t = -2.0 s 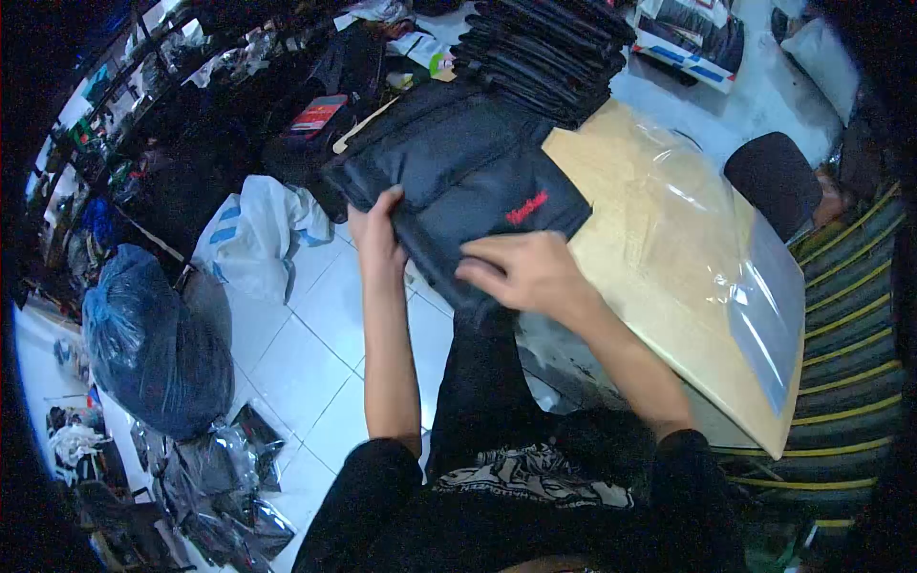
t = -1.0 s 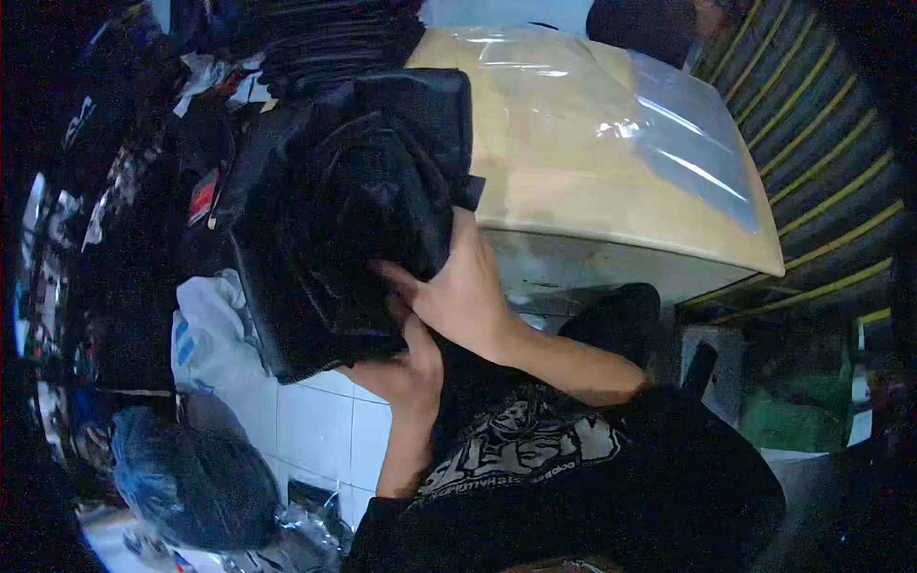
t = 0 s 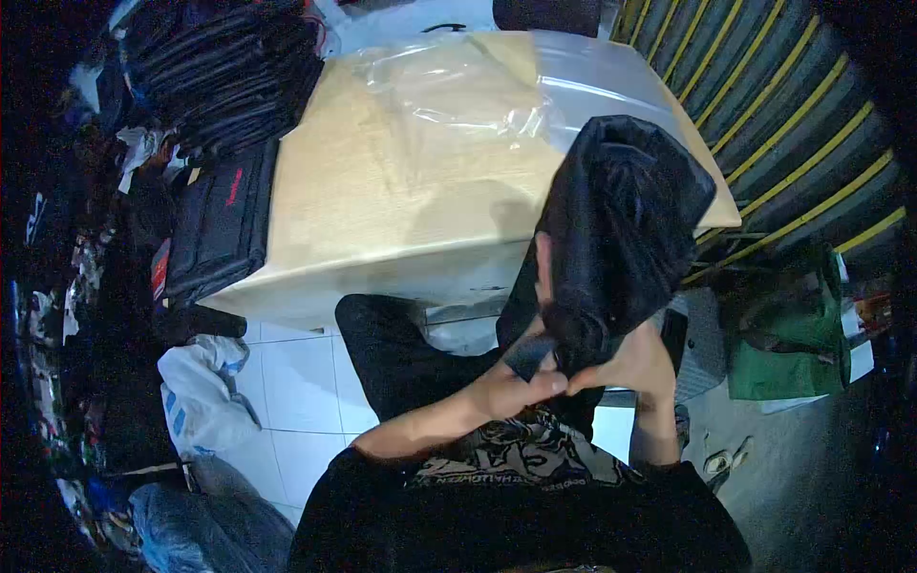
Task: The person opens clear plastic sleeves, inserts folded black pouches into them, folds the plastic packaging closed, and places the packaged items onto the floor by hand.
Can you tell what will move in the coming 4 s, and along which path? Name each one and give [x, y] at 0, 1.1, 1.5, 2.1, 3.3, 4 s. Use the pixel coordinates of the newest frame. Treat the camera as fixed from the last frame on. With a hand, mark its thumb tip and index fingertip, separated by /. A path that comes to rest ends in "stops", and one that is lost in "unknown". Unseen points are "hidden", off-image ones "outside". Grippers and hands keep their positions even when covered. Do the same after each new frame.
black ViewSonic pouch with red logo: [619, 232] [540, 220] [552, 204] [491, 212] [472, 184] [411, 133]
clear plastic sleeve: [451, 97] [423, 95] [432, 86] [411, 112] [403, 93] [414, 118]
left hand: [566, 388]/[568, 305] [413, 131]/[407, 122] [410, 129]/[406, 113] [397, 195]/[395, 187] [483, 101]/[480, 90] [484, 138]/[499, 102]
right hand: [565, 380]/[599, 266] [561, 244]/[539, 187] [514, 178]/[551, 121] [496, 132]/[521, 119] [553, 203]/[521, 143] [493, 153]/[481, 150]

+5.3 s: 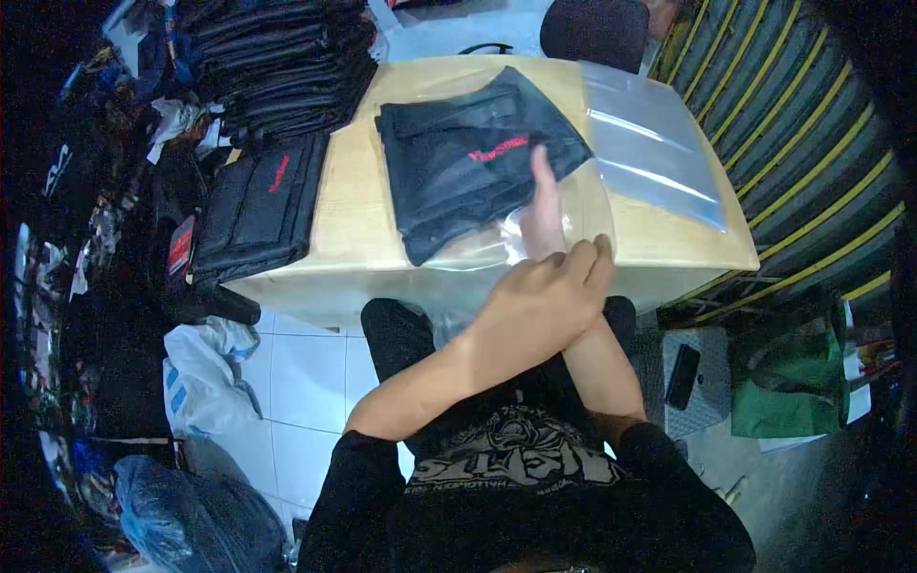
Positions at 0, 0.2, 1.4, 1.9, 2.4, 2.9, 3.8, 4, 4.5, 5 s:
black ViewSonic pouch with red logo: [473, 158] [503, 158] [508, 172] [500, 185] [507, 177] [506, 210] [504, 217] [506, 220] [420, 401] [346, 484]
clear plastic sleeve: [490, 186] [518, 191] [521, 217] [507, 219] [516, 216] [506, 252] [506, 258] [509, 259] [424, 421] [356, 481]
left hand: [575, 292]/[601, 242] [571, 297]/[588, 261] [496, 106]/[475, 83] [484, 117]/[462, 101] [438, 252]/[420, 249] [441, 306]/[438, 316] [429, 321]/[428, 324] [437, 325]/[436, 322] [250, 518]/[231, 498] [336, 520]/[342, 517]
right hand: [528, 150]/[496, 149] [559, 143]/[560, 147] [588, 161]/[568, 148] [511, 118]/[528, 99] [596, 212]/[616, 207] [594, 291]/[592, 300] [594, 303]/[593, 311] [602, 304]/[598, 311] [587, 342]/[566, 307] [363, 419]/[373, 421]

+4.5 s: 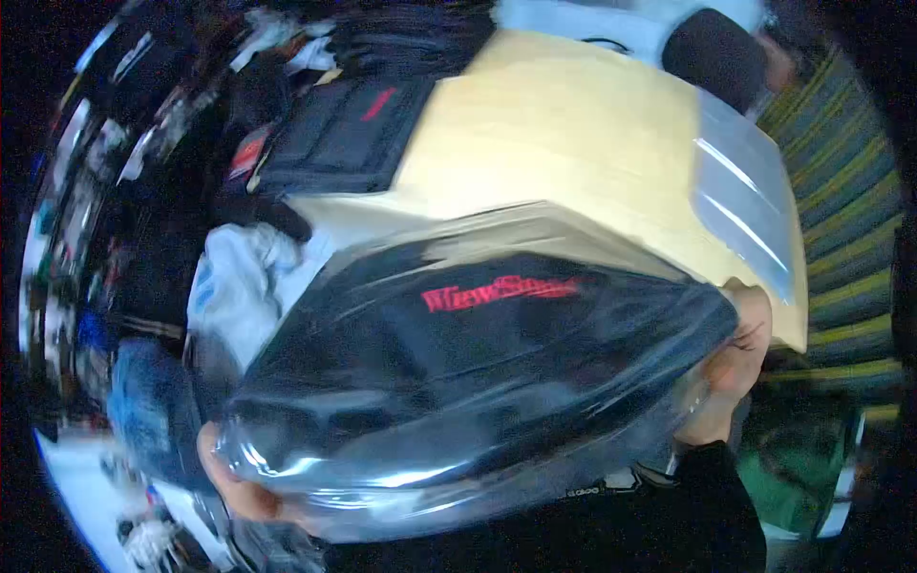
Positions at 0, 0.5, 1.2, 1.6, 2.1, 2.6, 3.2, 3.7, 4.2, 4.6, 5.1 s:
black ViewSonic pouch with red logo: [480, 372] [349, 425] [214, 524] [239, 532] hidden hidden hidden hidden hidden hidden hidden
clear plastic sleeve: [480, 394] [361, 425] [214, 538] [244, 540] hidden hidden hidden hidden hidden hidden hidden
clear plastic sleeve: [742, 193] [742, 193] [742, 193] [742, 193] [742, 193] [742, 193] [746, 193] [771, 196] [741, 219] [702, 213] [646, 169]
left hand: [253, 444]/[239, 417] [327, 457]/[333, 456] [199, 572]/outside [280, 560]/[286, 561] [381, 382]/[378, 361] [656, 258]/[667, 250] [716, 189]/[738, 180] [753, 152]/[765, 107] [758, 120]/[759, 76] [720, 19]/[709, 22] [573, 236]/[580, 214]
right hand: [688, 366]/[676, 326] [391, 368]/[400, 372] [374, 349]/[376, 354] [397, 358]/[397, 362] [482, 313]/[472, 313] [736, 222]/[747, 204] [758, 209]/[756, 208] [821, 203]/[808, 204] [847, 173]/[825, 159] [847, 110]/[814, 72] [728, 4]/[712, 30]

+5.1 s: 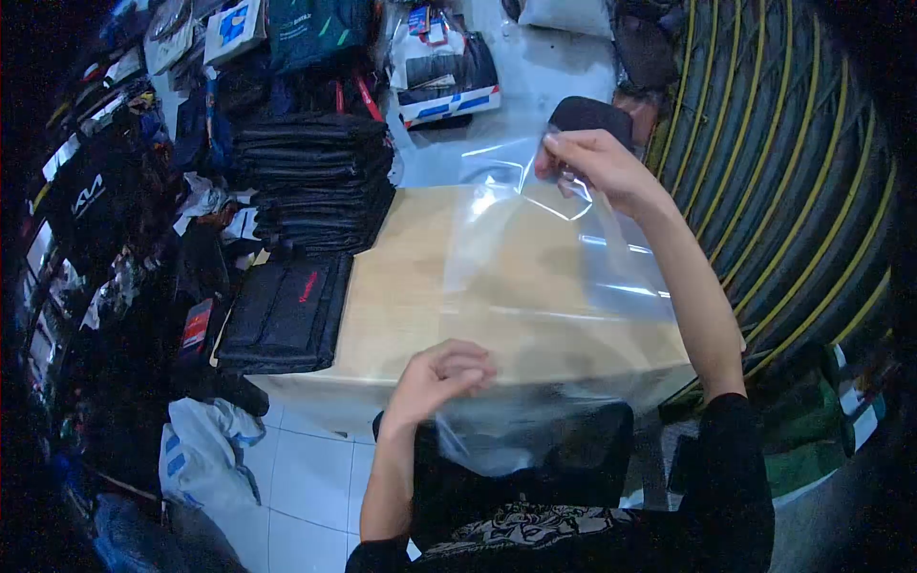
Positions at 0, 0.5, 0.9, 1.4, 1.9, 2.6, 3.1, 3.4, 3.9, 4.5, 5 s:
clear plastic sleeve: [530, 294] [494, 286] [490, 285] [496, 274] [498, 271] [484, 282] [446, 278] [456, 288] [492, 287] [486, 304] [501, 337]
left hand: [478, 374]/[481, 354] [435, 321]/[423, 308] [431, 302]/[409, 292] [472, 336]/[464, 309] [488, 350]/[488, 342] [491, 299]/[488, 292] [447, 210]/[461, 219] [425, 208]/[452, 212] [473, 206]/[455, 226] [454, 207]/[434, 191] [500, 280]/[452, 262]
right hand: [545, 137]/[540, 166] [455, 163]/[458, 144] [504, 375]/[495, 340] [505, 315]/[513, 315] [518, 265]/[519, 264] [501, 288]/[490, 278] [500, 385]/[489, 378] [524, 395]/[514, 384] [526, 386]/[533, 354] [529, 298]/[576, 273] [537, 261]/[534, 280]

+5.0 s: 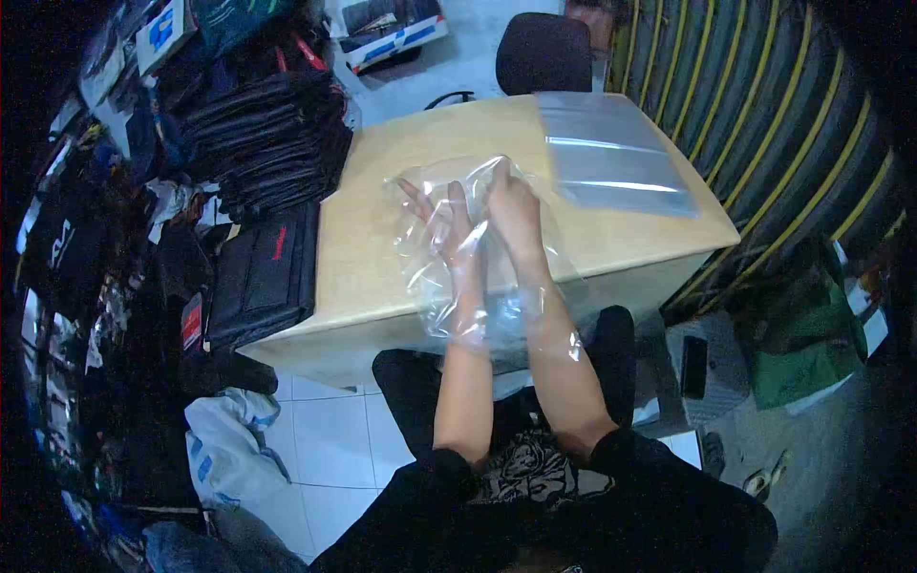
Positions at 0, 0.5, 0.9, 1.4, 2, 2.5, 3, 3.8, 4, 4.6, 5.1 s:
clear plastic sleeve: [480, 251] [505, 263] [496, 246] [491, 232] [475, 246] [484, 255] [481, 249] [477, 199] [463, 204] stops
black ViewSonic pouch with red logo: [264, 276] [264, 276] [264, 276] [264, 276] [264, 276] [264, 276] [264, 276] [264, 276] [264, 276] [264, 276] [264, 297]
left hand: [462, 186]/[409, 178] [496, 197]/[430, 189] [478, 205]/[437, 193] [430, 148]/[387, 146] [362, 193]/[369, 170] [379, 192]/[382, 172] [384, 167]/[388, 160] [496, 289]/[460, 244] [456, 249]/[433, 219] [294, 340]/[300, 332] [234, 337]/[239, 339]
right hand: [498, 160]/[501, 183] [488, 184]/[488, 200] [508, 136]/[546, 135] [521, 146]/[530, 144] [480, 170]/[507, 142] [483, 195]/[529, 154] [472, 219]/[497, 182] [435, 131]/[473, 113] [459, 214]/[448, 182] [469, 316]/[445, 306] [285, 354]/[263, 326]

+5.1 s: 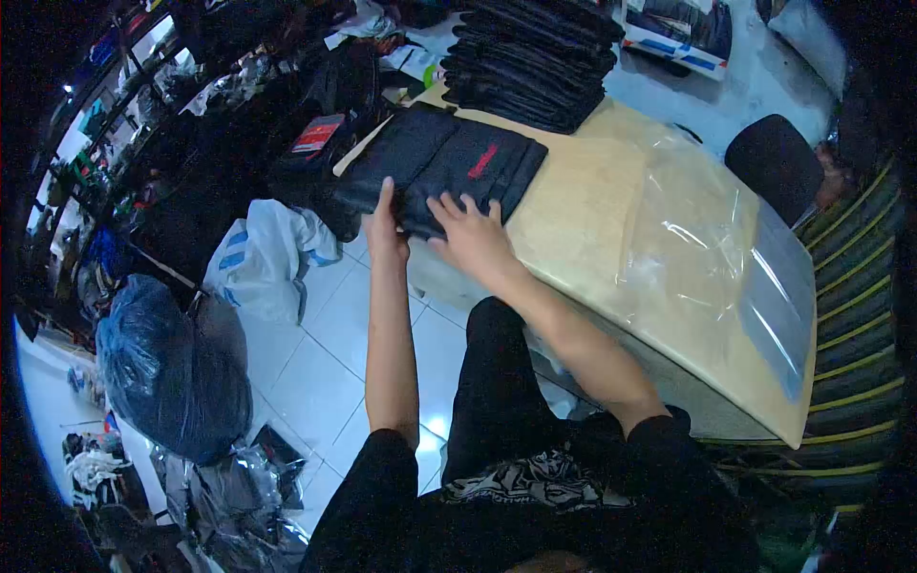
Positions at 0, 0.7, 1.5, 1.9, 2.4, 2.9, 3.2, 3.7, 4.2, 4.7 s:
clear plastic sleeve: [685, 229] [685, 229] [685, 229] [685, 229] [685, 229] [684, 242] [697, 236] [704, 228] [695, 221] [666, 216]
black ViewSonic pouch with red logo: [441, 169] [433, 285] [494, 245] [538, 307] [717, 441] [669, 418] [683, 400] [709, 389] [679, 352] [657, 331]
left hand: [388, 184]/[387, 187] [379, 324]/[366, 290] [513, 355]/[505, 333] [543, 433]/[539, 402] [634, 346]/[659, 326] [686, 271]/[698, 264] [704, 275]/[720, 268] [728, 291]/[738, 282] [705, 310]/[710, 304] [663, 322]/[673, 315]
right hand: [437, 241]/[436, 200] [493, 274]/[495, 231] [518, 307]/[531, 288] [548, 435]/[552, 362] [698, 484]/[716, 443] [678, 475]/[693, 424] [701, 422]/[705, 367] [725, 366]/[768, 326] [700, 292]/[714, 292] [720, 290]/[747, 278]

